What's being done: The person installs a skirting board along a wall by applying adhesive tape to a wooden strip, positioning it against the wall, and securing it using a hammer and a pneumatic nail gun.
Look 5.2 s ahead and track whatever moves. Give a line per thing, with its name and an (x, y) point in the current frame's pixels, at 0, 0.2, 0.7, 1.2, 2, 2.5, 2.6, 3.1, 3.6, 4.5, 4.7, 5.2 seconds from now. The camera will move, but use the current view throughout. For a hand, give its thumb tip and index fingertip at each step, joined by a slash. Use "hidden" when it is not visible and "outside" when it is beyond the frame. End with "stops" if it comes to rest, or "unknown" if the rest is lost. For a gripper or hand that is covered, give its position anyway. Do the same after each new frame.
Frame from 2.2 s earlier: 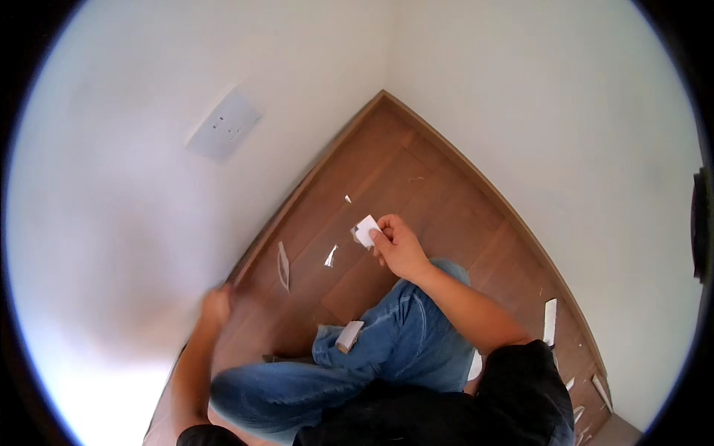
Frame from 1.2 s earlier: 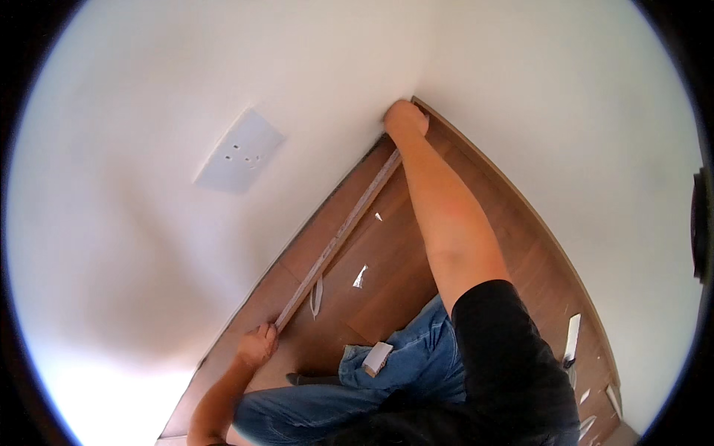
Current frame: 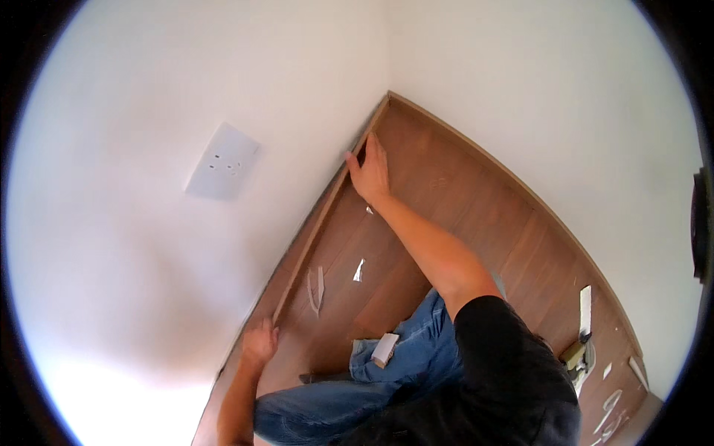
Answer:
long wooden skirting board: (303, 256) (307, 263) (308, 259) (293, 248) (326, 281) (312, 286) (293, 315) stops
folded white cardboard shim: hidden hidden hidden hidden hidden (375, 116) (375, 116) (375, 116) (375, 116) (383, 106) (378, 119) (292, 319)
torn white cardboard scrap: hidden hidden hidden hidden hidden (359, 202) (334, 277) (315, 334) (312, 324) (376, 292) stops
left hand: (277, 331)/(269, 327) (284, 332)/(276, 328) (288, 336)/(281, 334) (268, 312)/(261, 312) (289, 346)/(275, 324) (293, 336)/(279, 314) (315, 341)/(293, 310) (306, 329)/(306, 330) (289, 300)/(302, 304) (351, 333)/(345, 313) (338, 324)/(334, 305) (307, 319)/(287, 289)
right hand: (350, 156)/(375, 135) (356, 152)/(379, 131) (353, 150)/(375, 132) (351, 141)/(374, 127) (385, 116)/(396, 107) (362, 213)/(364, 200) (339, 283)/(333, 272) (313, 331)/(318, 325) (308, 320)/(311, 319) (381, 110)/(391, 97) (389, 118)/(395, 109) (310, 303)/(305, 294)

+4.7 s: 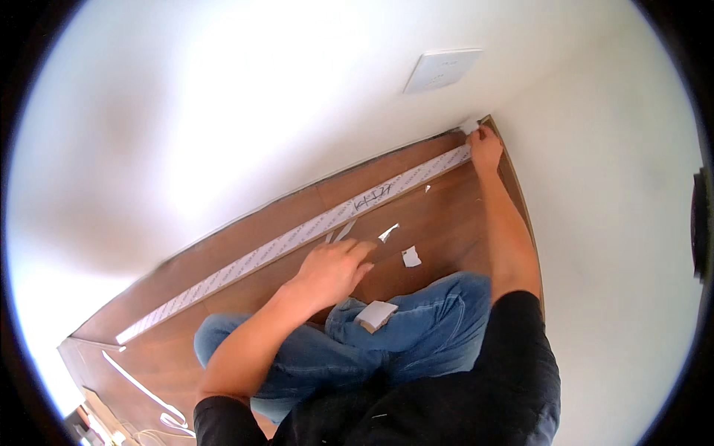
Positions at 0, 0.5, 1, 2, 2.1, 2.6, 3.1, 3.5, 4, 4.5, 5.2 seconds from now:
long wooden skirting board: (296, 237) (296, 237) (296, 237) (296, 237) (296, 237) (296, 237) (296, 237) (296, 237) (296, 237) (296, 237) (314, 226)
folded white cardboard shim: (469, 126) (350, 238) (320, 222) (328, 223) (328, 224) (329, 230) (332, 235) (463, 130) (484, 117) (481, 121) (475, 120)
left hand: (370, 267)/(371, 248) (355, 247)/(356, 207) (307, 204)/(309, 197) (327, 212)/(335, 202) (327, 212)/(336, 201) (333, 221)/(331, 209) (326, 238)/(322, 216) (333, 250)/(334, 216) (344, 272)/(353, 238) (351, 279)/(360, 243) (315, 245)/(311, 222)
right hand: (474, 132)/(480, 128) (368, 232)/(362, 222) (344, 226)/(347, 201) (348, 219)/(344, 213) (348, 219)/(344, 213) (346, 222)/(343, 210) (340, 241)/(338, 229) (466, 137)/(469, 135) (482, 120)/(492, 122) (475, 126)/(484, 123) (469, 144)/(480, 136)

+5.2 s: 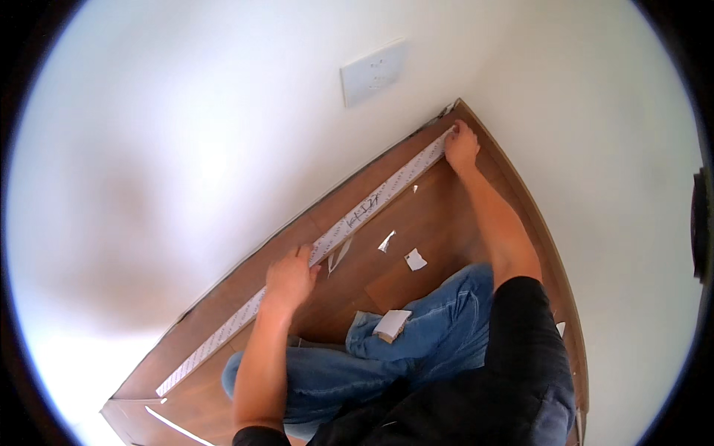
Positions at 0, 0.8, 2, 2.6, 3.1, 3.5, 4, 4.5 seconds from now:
long wooden skirting board: (318, 251) (349, 230) (356, 204) (330, 210) (307, 213) (304, 213) (300, 217) (309, 220)
left hand: (318, 270)/(309, 250) (298, 252)/(292, 246) (300, 236)/(295, 232) (287, 242)/(280, 227) (223, 292)/(218, 287) (228, 285)/(222, 282) (231, 287)/(224, 280) (234, 296)/(229, 290)
right hand: (449, 134)/(458, 122) (403, 149)/(426, 143) (400, 139)/(420, 132) (406, 136)/(424, 131) (407, 137)/(423, 133) (412, 133)/(426, 129) (411, 133)/(427, 130) (406, 137)/(424, 132)

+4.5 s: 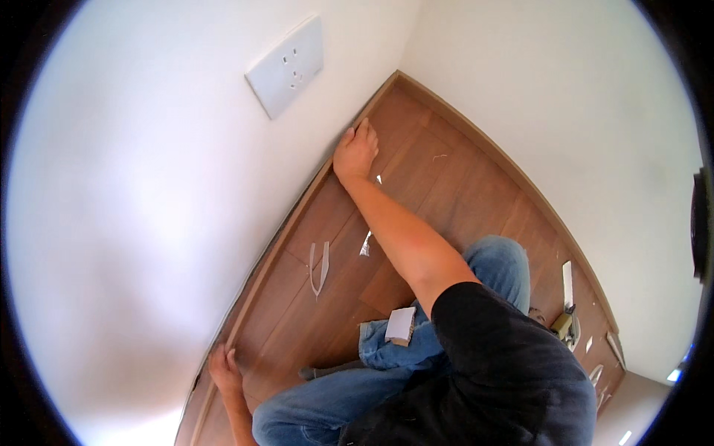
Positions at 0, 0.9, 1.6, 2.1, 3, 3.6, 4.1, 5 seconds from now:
long wooden skirting board: (273, 254) (259, 263) (248, 273) (255, 264) (215, 329) (234, 291) (239, 259) (217, 242)
left hand: (233, 348)/(226, 344) (225, 338)/(218, 332) (209, 334)/(224, 332) (210, 333)/(224, 332) (193, 367)/(202, 360) (220, 340)/(223, 342) (200, 335)/(200, 337) (198, 322)/(194, 326)
right hand: (349, 128)/(366, 117) (351, 119)/(367, 110) (354, 119)/(369, 112) (284, 214)/(290, 219) (288, 203)/(292, 213) (284, 209)/(289, 215) (267, 217)/(269, 229) (536, 356)/(539, 355)

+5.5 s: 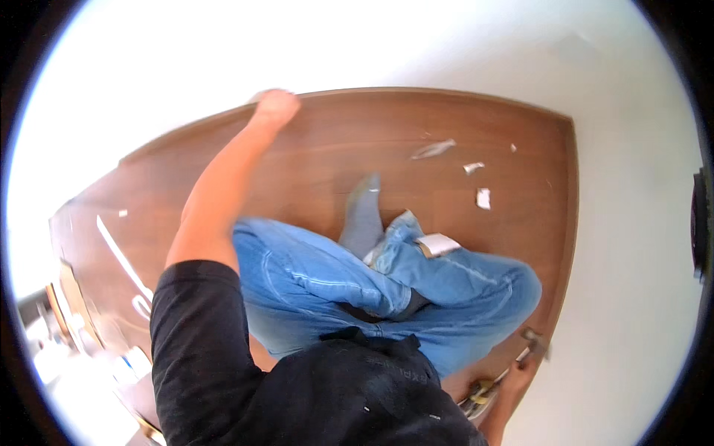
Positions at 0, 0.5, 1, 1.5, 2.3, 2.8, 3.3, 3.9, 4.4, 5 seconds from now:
long wooden skirting board: (335, 95) (256, 111) (263, 109) (320, 97) (324, 94) (334, 104) (322, 111) (256, 127) (303, 115) (327, 111)
claw hammer with wooden handle: (522, 357) (384, 63) (303, 74) (418, 162) (468, 187) stops
yellow-green pneumatic nail gun: (481, 395) (481, 395) (481, 395) (481, 395) (481, 395) (485, 385) (542, 380) (384, 155) (383, 153) (320, 160)
left hand: (281, 108)/(278, 110) (297, 114)/(297, 116) (309, 110)/(309, 115) (289, 114)/(289, 116) (262, 104)/(256, 102) (274, 114)/(267, 116) (290, 121)/(290, 122) (327, 126)/(327, 127) (308, 128)/(306, 132) (303, 130)/(303, 129)
right hand: (514, 356)/(520, 354) (398, 51)/(399, 65) (290, 72)/(295, 66) (417, 176)/(432, 157) (557, 295)/(558, 293) (502, 367)/(500, 360) (547, 376)/(546, 366) (388, 176)/(393, 164) (369, 176)/(379, 152) (318, 174)/(322, 146)

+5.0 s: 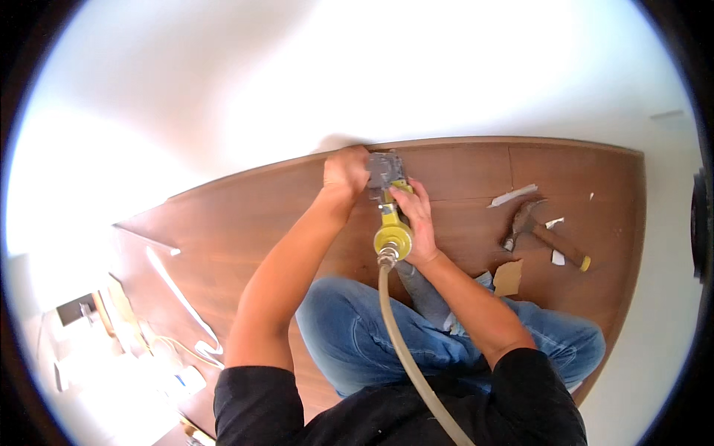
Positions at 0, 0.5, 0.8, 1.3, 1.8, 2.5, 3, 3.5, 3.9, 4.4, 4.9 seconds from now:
long wooden skirting board: (396, 146) (428, 143) (425, 143) (423, 143) (422, 143) (411, 147) (404, 143) (477, 137) stops
yellow-green pneumatic nail gun: (389, 203) (367, 201) (366, 200) (368, 201) (368, 200) (543, 268) (615, 412) (609, 405) stops
left hand: (366, 161)/(366, 159) (359, 168)/(353, 161) (355, 169)/(350, 160) (360, 164)/(357, 158) (351, 160)/(352, 157) (364, 159)/(362, 157) (358, 149)/(353, 150) (373, 143)/(353, 146) (464, 151)/(457, 147) (556, 136)/(550, 137) (554, 143)/(542, 139)
right hand: (387, 219)/(392, 189) (384, 217)/(387, 190) (382, 222)/(385, 188) (383, 221)/(389, 189) (386, 216)/(389, 188) (501, 279)/(523, 246) (604, 385)/(622, 381) (586, 384)/(606, 380) (584, 386)/(608, 381) stops

